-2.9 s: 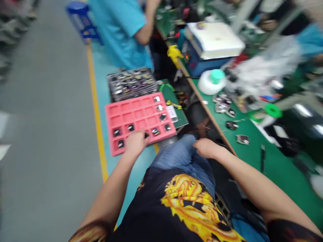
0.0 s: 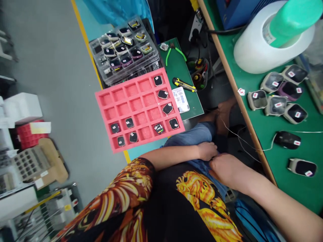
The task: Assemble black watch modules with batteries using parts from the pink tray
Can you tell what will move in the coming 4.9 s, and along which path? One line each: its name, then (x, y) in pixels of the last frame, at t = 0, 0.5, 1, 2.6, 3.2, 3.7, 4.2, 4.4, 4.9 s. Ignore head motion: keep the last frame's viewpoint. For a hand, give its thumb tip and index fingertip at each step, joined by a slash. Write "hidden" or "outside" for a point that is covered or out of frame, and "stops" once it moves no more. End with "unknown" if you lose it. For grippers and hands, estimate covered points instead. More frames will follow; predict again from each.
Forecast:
black watch module with sticker: (158, 81) (158, 81) (158, 81) (158, 81) (158, 81) (158, 81) (161, 80) (163, 79) (258, 112)
black watch module with sticker: (174, 124) hidden hidden (88, 49) (98, 49) stops
right hand: (211, 170)/(213, 170) (208, 164)/(205, 159) (209, 161)/(206, 156) (210, 158)/(204, 158) (210, 159)/(205, 158) (210, 161)/(205, 160) (209, 162)/(205, 161) (209, 163)/(205, 162) (212, 176)/(205, 169)

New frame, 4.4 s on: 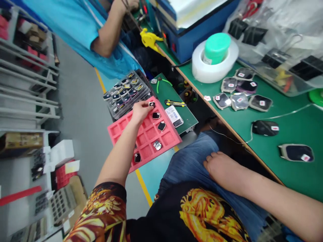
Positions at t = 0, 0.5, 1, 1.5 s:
black watch module with sticker: (152, 104) (220, 109) (232, 118) (240, 119)
left hand: (152, 109)/(150, 107) (224, 116)/(221, 108) (240, 126)/(243, 113) (182, 124)/(182, 123)
right hand: (211, 170)/(208, 169) (217, 183)/(210, 177) (211, 181)/(210, 181) (211, 171)/(207, 169)

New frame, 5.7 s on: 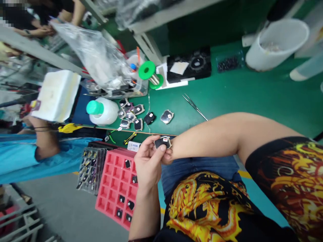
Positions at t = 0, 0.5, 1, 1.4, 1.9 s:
black watch module with sticker: (163, 143) (155, 128) (152, 125) stops
left hand: (167, 144)/(159, 135) (159, 132)/(153, 123) (148, 144)/(143, 139) (127, 171)/(125, 170) (129, 161)/(128, 163)

